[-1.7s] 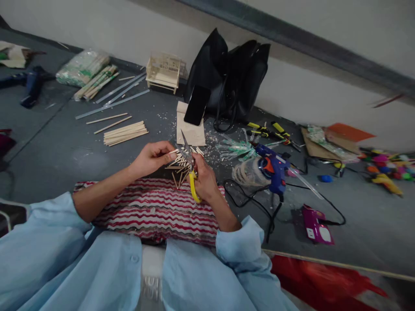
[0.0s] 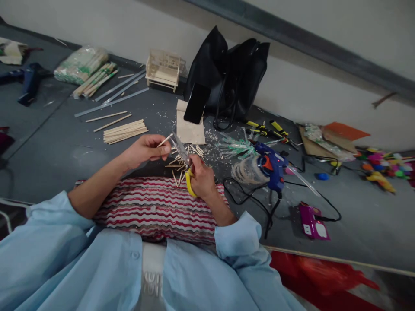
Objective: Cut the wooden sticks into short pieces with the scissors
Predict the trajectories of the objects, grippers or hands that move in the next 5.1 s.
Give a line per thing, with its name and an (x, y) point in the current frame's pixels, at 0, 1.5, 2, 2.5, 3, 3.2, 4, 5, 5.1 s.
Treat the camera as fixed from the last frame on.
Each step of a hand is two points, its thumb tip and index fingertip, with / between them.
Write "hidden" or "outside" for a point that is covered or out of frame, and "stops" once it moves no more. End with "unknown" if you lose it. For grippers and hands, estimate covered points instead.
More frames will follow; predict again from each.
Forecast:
thin wooden stick: (162, 143) (137, 123) (141, 123) (109, 107) (114, 113) (119, 115) hidden (109, 122) (109, 122)
thin wooden stick: hidden hidden hidden hidden hidden hidden (125, 127) (146, 122) (145, 124)
left hand: (174, 148)/(168, 153) (147, 115)/(147, 124) (149, 117)/(149, 126) (116, 108)/(113, 105) (120, 111)/(119, 107) (122, 118)/(122, 121) (123, 127)/(126, 127) (151, 126)/(151, 122) (152, 125)/(153, 124)

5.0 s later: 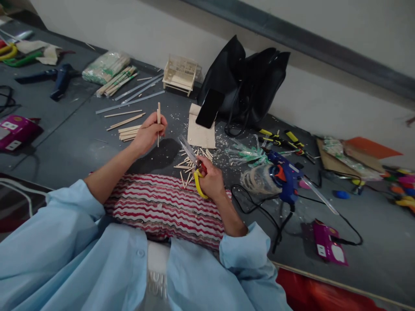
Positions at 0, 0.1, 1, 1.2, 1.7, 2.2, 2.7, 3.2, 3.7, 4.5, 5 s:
thin wooden stick: (159, 124) (158, 125) (155, 123) (153, 122) (155, 122) (154, 121) (163, 124) (175, 143) (178, 150) (178, 151) (181, 150)
left hand: (163, 127)/(164, 123) (164, 127)/(166, 125) (163, 117)/(159, 129) (159, 113)/(156, 129) (160, 117)/(159, 130) (160, 117)/(159, 128) (171, 122)/(164, 135) (182, 143)/(177, 149) (183, 150)/(179, 153) (182, 151)/(178, 154) (187, 150)/(185, 152)
right hand: (197, 172)/(193, 158) (197, 172)/(193, 158) (197, 172)/(193, 158) (197, 172)/(193, 159) (198, 173)/(193, 158) (198, 172)/(193, 158) (198, 166)/(199, 155) (194, 167)/(199, 151) (193, 168)/(197, 150) (198, 175)/(196, 157) (200, 174)/(198, 159)

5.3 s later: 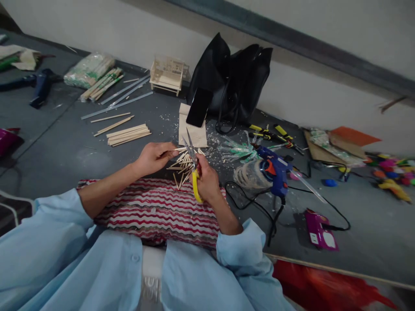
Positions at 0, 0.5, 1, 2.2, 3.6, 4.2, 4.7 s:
thin wooden stick: (172, 151) (173, 154) (174, 155) (171, 155) (167, 158) (170, 151) (171, 154)
left hand: (177, 151)/(174, 156) (179, 154)/(172, 158) (178, 155)/(174, 157) (176, 157)/(171, 159) (171, 159)/(166, 162) (175, 154)/(178, 151) (176, 156)/(176, 157)

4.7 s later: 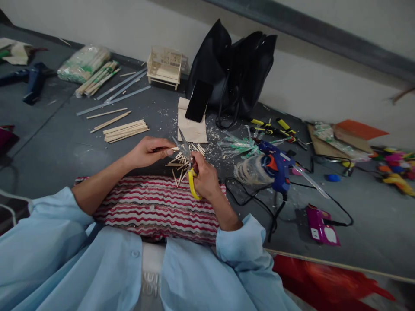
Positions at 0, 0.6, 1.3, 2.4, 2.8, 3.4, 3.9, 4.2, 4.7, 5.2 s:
thin wooden stick: (166, 149) (143, 122) (145, 123) (115, 106) (105, 109) stops
thin wooden stick: hidden hidden hidden hidden (128, 119) (127, 102) (144, 120) stops
left hand: (175, 152)/(175, 153) (150, 117)/(148, 117) (153, 120)/(151, 120) (116, 109)/(119, 109) (130, 124)/(128, 125) (132, 106)/(132, 109) (150, 110)/(150, 117) (150, 114)/(150, 122) (149, 119)/(149, 123) (147, 118)/(147, 122)

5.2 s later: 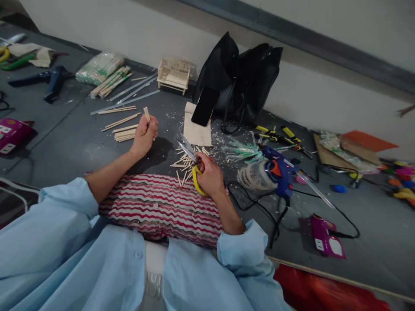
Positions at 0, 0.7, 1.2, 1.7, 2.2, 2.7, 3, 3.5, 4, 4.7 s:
thin wooden stick: (150, 123) (149, 123) (146, 121) (165, 130) (174, 145) (176, 149) stops
left hand: (156, 120)/(156, 124) (155, 115)/(154, 124) (145, 102)/(149, 119) (174, 131)/(168, 139) (178, 148)/(176, 150) (175, 150)/(177, 152) (175, 150)/(178, 151) (177, 153)/(179, 153) (178, 152)/(178, 154) (182, 150)/(183, 150)
right hand: (197, 171)/(193, 155) (197, 171)/(192, 155) (198, 171)/(193, 154) (196, 165)/(197, 152) (189, 166)/(193, 151) (189, 167)/(193, 151) (189, 166)/(193, 151) (189, 167)/(193, 152) (191, 167)/(194, 148) (196, 174)/(194, 156)

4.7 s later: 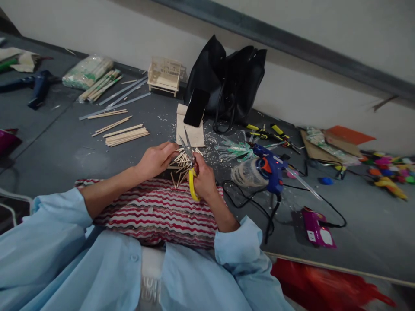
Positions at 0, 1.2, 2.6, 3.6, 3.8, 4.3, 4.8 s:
yellow-handled scissors: (192, 164) (188, 167) (186, 171) (184, 170) (184, 169) (188, 164) (187, 165)
thin wooden stick: (172, 152) (168, 155) (165, 158) (162, 158) (161, 158) (120, 109) (117, 111)
left hand: (175, 152)/(177, 151) (176, 156)/(174, 160) (173, 163)/(172, 163) (172, 162)/(168, 164) (169, 161)/(168, 163) (121, 111)/(121, 111) (118, 113)/(117, 112)
right hand: (190, 174)/(187, 156) (187, 176)/(184, 159) (184, 179)/(181, 161) (183, 178)/(180, 165) (186, 176)/(181, 164) (190, 174)/(184, 161) (190, 174)/(183, 161)

